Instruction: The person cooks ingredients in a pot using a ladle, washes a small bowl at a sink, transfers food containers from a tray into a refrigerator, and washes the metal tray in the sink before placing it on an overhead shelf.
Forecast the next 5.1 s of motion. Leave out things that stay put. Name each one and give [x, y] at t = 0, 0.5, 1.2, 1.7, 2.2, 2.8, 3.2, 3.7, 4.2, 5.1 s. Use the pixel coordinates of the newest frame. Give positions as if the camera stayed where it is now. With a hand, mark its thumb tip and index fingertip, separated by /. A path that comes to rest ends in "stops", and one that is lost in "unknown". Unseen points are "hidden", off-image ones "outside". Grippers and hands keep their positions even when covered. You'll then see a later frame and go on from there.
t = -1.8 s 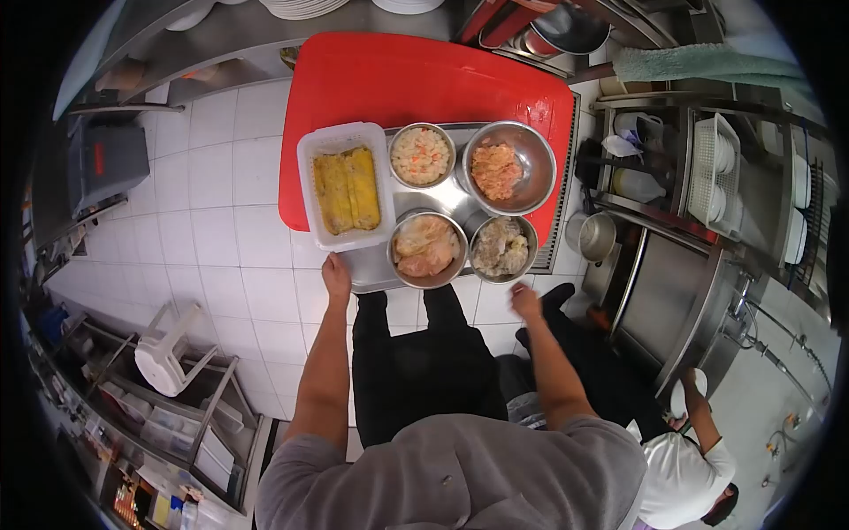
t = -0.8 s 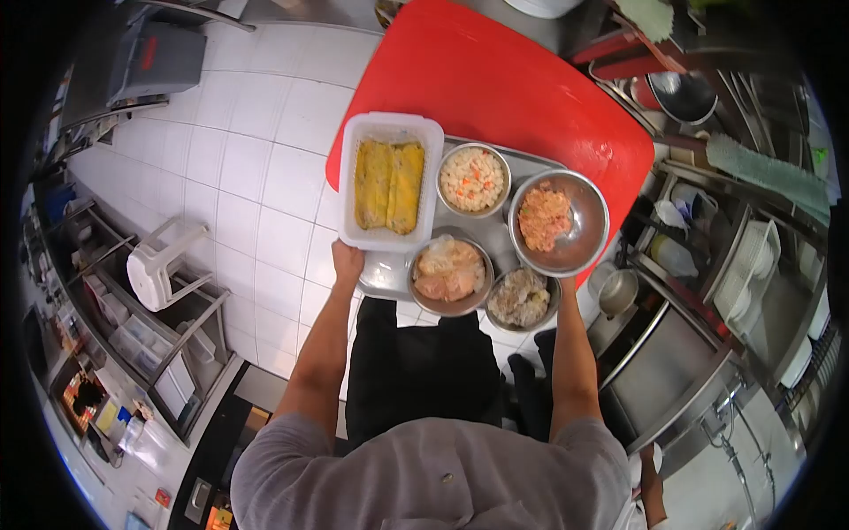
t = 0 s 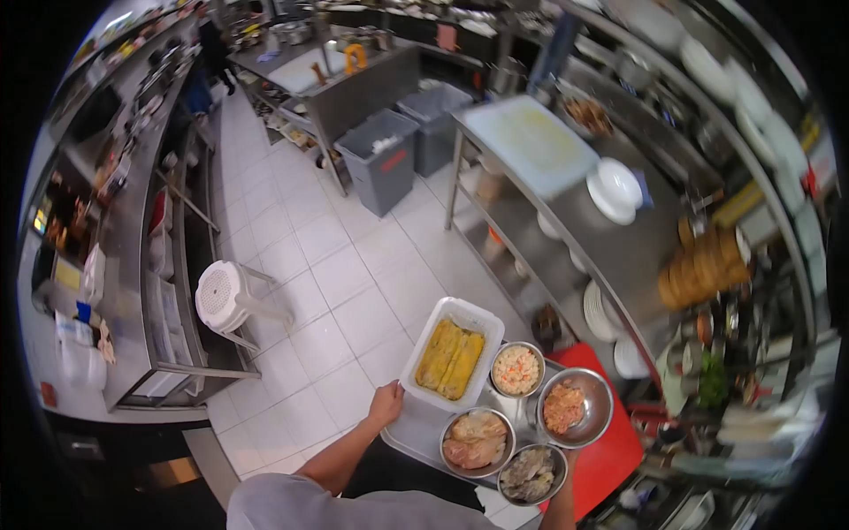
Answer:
large rectangular metal tray: [475, 417] [378, 268] [255, 141] [243, 103] [253, 67] [243, 65] [210, 84] [218, 67] [233, 43] [274, 31]
white plastic basket of yellow rolls: [451, 355] [327, 219] [220, 143] [216, 108] [237, 71] [225, 74] [197, 92] [206, 75] [222, 48] [270, 28]
steel pot of raw chicken: [476, 443] [382, 287] [257, 142] [245, 104] [255, 65] [242, 65] [210, 84] [217, 68] [231, 44] [270, 32]
steel pot of grey shrimp: [532, 473] [469, 304] [300, 118] [277, 82] [274, 49] [258, 47] [223, 67] [228, 52] [242, 31] [276, 26]
wide steel bowl of minced meat: [574, 407] [476, 212] [291, 90] [269, 63] [275, 36] [256, 39] [223, 59] [227, 46] [242, 25] [284, 17]
steel pot of pale raw seafood: hidden hidden [275, 106] [261, 75] [266, 48] [252, 48] [220, 68] [226, 53] [241, 32] [271, 32]
small steel container of diced white and orange food: [517, 370] [389, 201] [250, 110] [239, 81] [255, 51] [240, 54] [209, 75] [216, 60] [232, 36] [278, 22]
left hand: [396, 375]/[396, 379] [284, 259]/[290, 272] [200, 159]/[204, 167] [203, 119]/[206, 124] [222, 78]/[224, 82] [214, 79]/[216, 82] [191, 95]/[193, 98] [197, 80]/[199, 81] [214, 54]/[216, 55] [261, 34]/[261, 36]
right hand: [554, 434]/[553, 431] [480, 248]/[480, 246] [306, 105]/[306, 105] [283, 73]/[283, 75] [285, 47]/[285, 48] [263, 44]/[264, 46] [238, 61]/[239, 61] [239, 50]/[241, 50] [251, 30]/[252, 30] [288, 23]/[289, 24]

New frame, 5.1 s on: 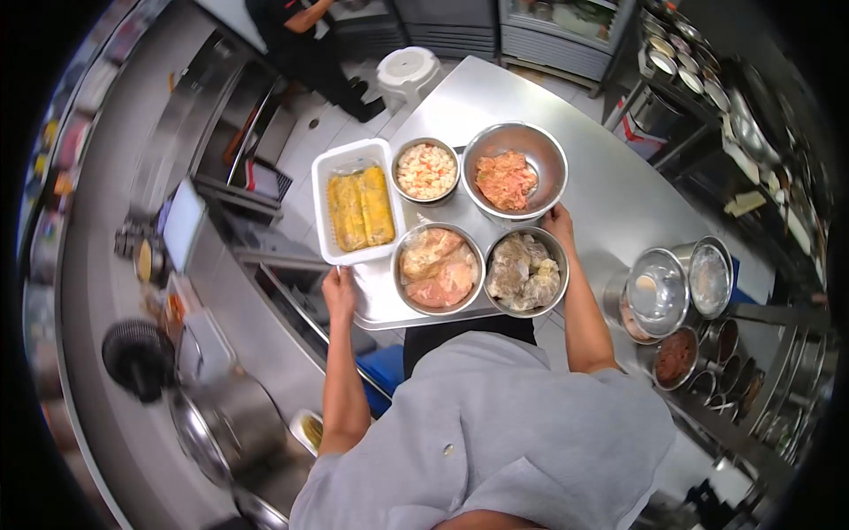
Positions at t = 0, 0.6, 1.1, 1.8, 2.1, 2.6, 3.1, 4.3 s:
large rectangular metal tray: [440, 238] [428, 201] [429, 199] [429, 199] [429, 199] [429, 199] [429, 199] hidden
white plastic basket of yellow rolls: [358, 203] [398, 144] [406, 151] [406, 151] [406, 151] [406, 151] [406, 151] hidden
steel pot of raw chicken: [439, 268] [419, 215] [414, 220] [414, 220] [410, 219] [364, 215] [480, 64] [422, 44]
steel pot of grey shrimp: [525, 272] [459, 249] [451, 252] [451, 252] [451, 252] [451, 252] [451, 252] hidden
wide steel bowl of minced meat: [513, 171] [493, 184] [492, 195] [492, 195] [492, 195] [492, 195] [492, 195] hidden
steel pot of pale raw seafood: [504, 307] [467, 196] [467, 202] [467, 202] [467, 202] hidden hidden hidden
small steel container of diced white and orange food: [426, 171] [450, 149] [454, 161] [454, 161] [454, 161] [454, 161] [454, 161] hidden
solid grey refrigerator door: [444, 19] [444, 19] [444, 19] [444, 19] [444, 19] outside outside [270, 0]
left hand: [338, 260]/[343, 265] [356, 172]/[354, 177] [356, 149]/[354, 157] outside outside outside [396, 8]/[397, 6] [355, 42]/[348, 49]
right hand: [538, 204]/[535, 202] [516, 227]/[523, 230] [513, 296]/[515, 298] [383, 226]/[386, 228] [392, 229]/[394, 232] [347, 220]/[351, 231] [453, 76]/[457, 80] [431, 44]/[430, 49]

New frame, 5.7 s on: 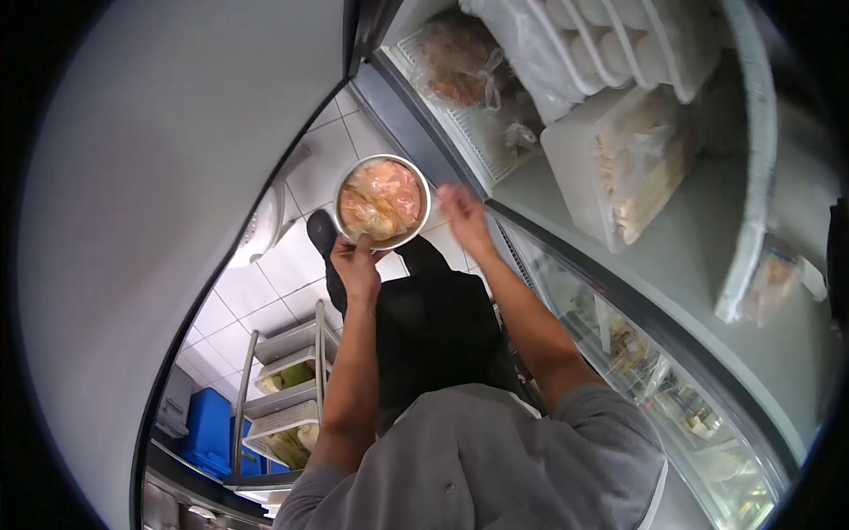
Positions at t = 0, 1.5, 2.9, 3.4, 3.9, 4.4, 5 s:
steel pot of raw chicken: [382, 201] [365, 208] hidden hidden hidden hidden hidden
steel pot of grey shrimp: [306, 526] [306, 526] [306, 526] [306, 526] outside outside [471, 148]
left hand: [366, 235]/[365, 231] [347, 237]/[348, 230] [346, 514]/[340, 509] outside outside outside [361, 512]/[350, 508]
right hand: [455, 186]/[459, 181] [485, 42]/[508, 41] [318, 300]/[319, 280] outside outside outside [480, 172]/[480, 169]

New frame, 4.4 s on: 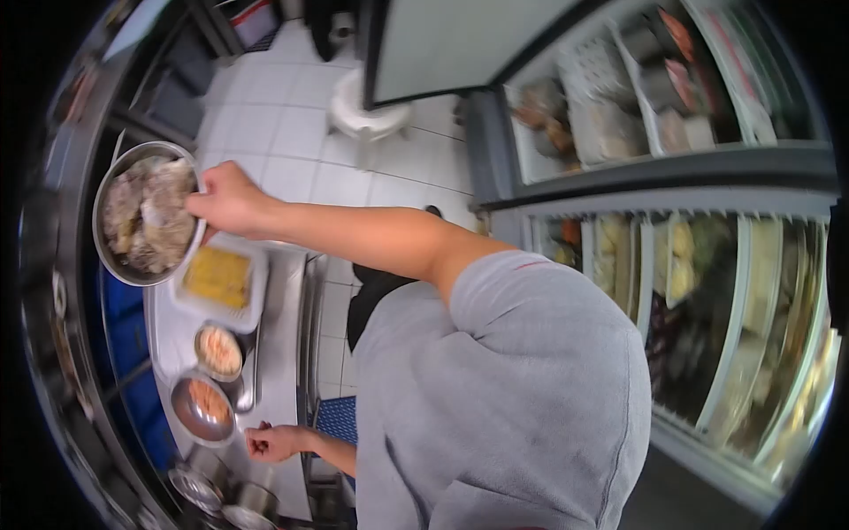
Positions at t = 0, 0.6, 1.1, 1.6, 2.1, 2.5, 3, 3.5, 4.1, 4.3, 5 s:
steel pot of grey shrimp: [149, 213] [545, 126] [552, 124] [553, 134] stops
wide steel bowl of minced meat: [203, 407] [203, 407] [203, 407] [203, 407] [200, 428] [200, 457] [180, 425] [436, 130] [628, 102] [635, 107] [633, 116]
steel pot of pale raw seafood: hidden hidden hidden [216, 378] [216, 378] [214, 378] [210, 372] [444, 236] [630, 142] [611, 132] [618, 129]
left hand: [244, 428]/[248, 429] [370, 208]/[360, 202] [379, 190]/[370, 188] [250, 419]/[250, 431] [219, 450]/[220, 450] [220, 481]/[222, 482] [174, 462]/[183, 463] [404, 135]/[386, 130] [617, 86]/[611, 91] [634, 92]/[626, 97] [564, 104]/[559, 100]
right hand: [193, 205]/[198, 208] [548, 130]/[546, 136] [565, 130]/[564, 137] [457, 115]/[449, 120] [254, 408]/[253, 397] [223, 397]/[227, 394] [219, 398]/[212, 393] [465, 166]/[459, 161] [618, 134]/[615, 133] [619, 133]/[620, 132] [599, 115]/[596, 115]

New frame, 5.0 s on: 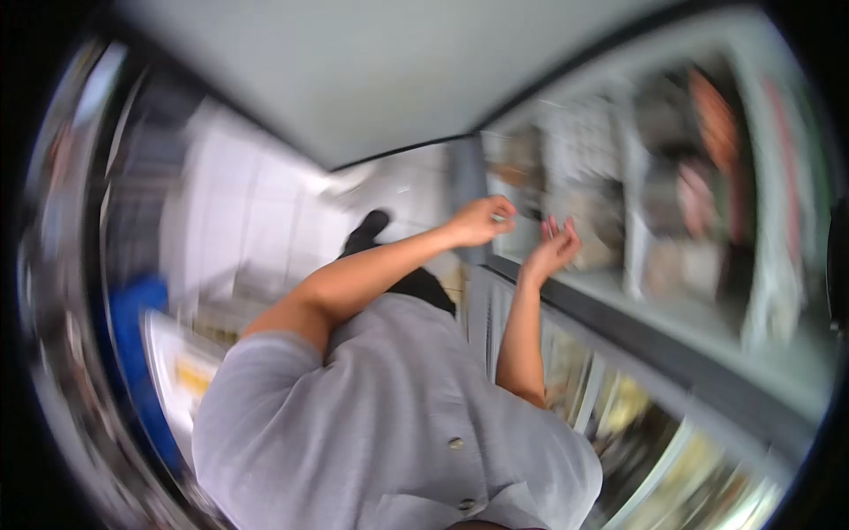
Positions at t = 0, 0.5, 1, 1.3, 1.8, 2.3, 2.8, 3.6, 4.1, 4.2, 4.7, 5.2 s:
white plastic basket of yellow rolls: [195, 376] [195, 376] [191, 382] [184, 392] [345, 312] [827, 202] hidden hidden [770, 100] stops
small steel container of diced white and orange food: [207, 423] [207, 423] [207, 423] [207, 423] [207, 423] [207, 423] [207, 423] [201, 427] [195, 379] [235, 425] [815, 383] [810, 320]
left hand: [511, 226]/[511, 212] [220, 415]/[220, 413] [231, 427]/[237, 421] [232, 426]/[237, 414] [272, 377]/[276, 361] [351, 323]/[352, 304] [233, 379]/[240, 369] [209, 437]/[208, 435] [188, 393]/[174, 376] [204, 392]/[193, 370] [347, 369]/[351, 339] [203, 361]/[206, 346]
right hand: [564, 231]/[563, 227] [272, 320]/[277, 316] [204, 379]/[205, 363] [211, 396]/[213, 386] [382, 340]/[378, 317] [829, 250]/[813, 226] [717, 102]/[720, 104] [216, 436]/[197, 432] [230, 401]/[217, 399] [262, 395]/[274, 400] [814, 283]/[820, 325] [800, 248]/[820, 332]

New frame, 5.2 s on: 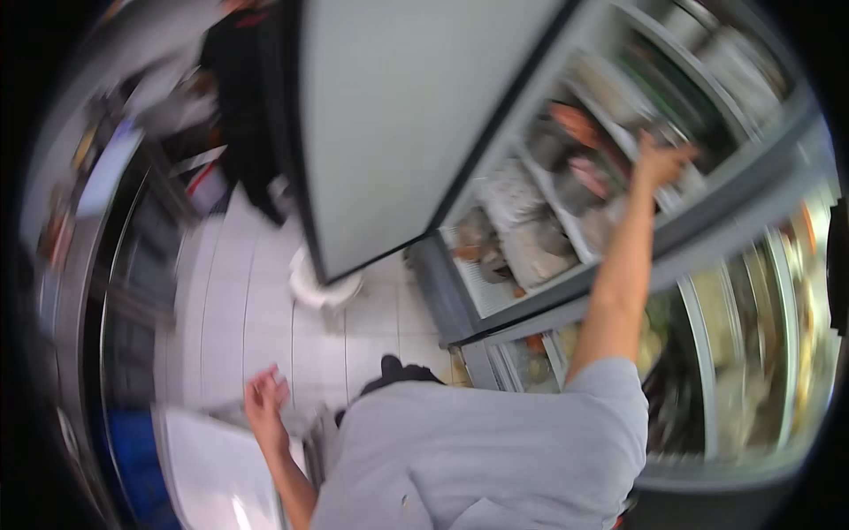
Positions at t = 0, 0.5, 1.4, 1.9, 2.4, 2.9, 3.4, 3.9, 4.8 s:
large rectangular metal tray: [219, 477] [219, 477] [205, 507] [211, 512] outside outside outside outside [183, 464]
small steel container of diced white and orange food: [666, 143] [627, 205] hidden hidden hidden hidden hidden hidden hidden
solid grey refrigerator door: [398, 126] [398, 126] [497, 175] [534, 188] [504, 156] stops
left hand: [268, 380]/[268, 373] outside outside outside outside outside outside outside outside
right hand: [645, 132]/[697, 151] [389, 161]/[384, 146] [407, 318]/[400, 301] [517, 319]/[510, 302] [254, 380]/[260, 379] [264, 477]/[273, 473] outside outside [184, 377]/[193, 393]

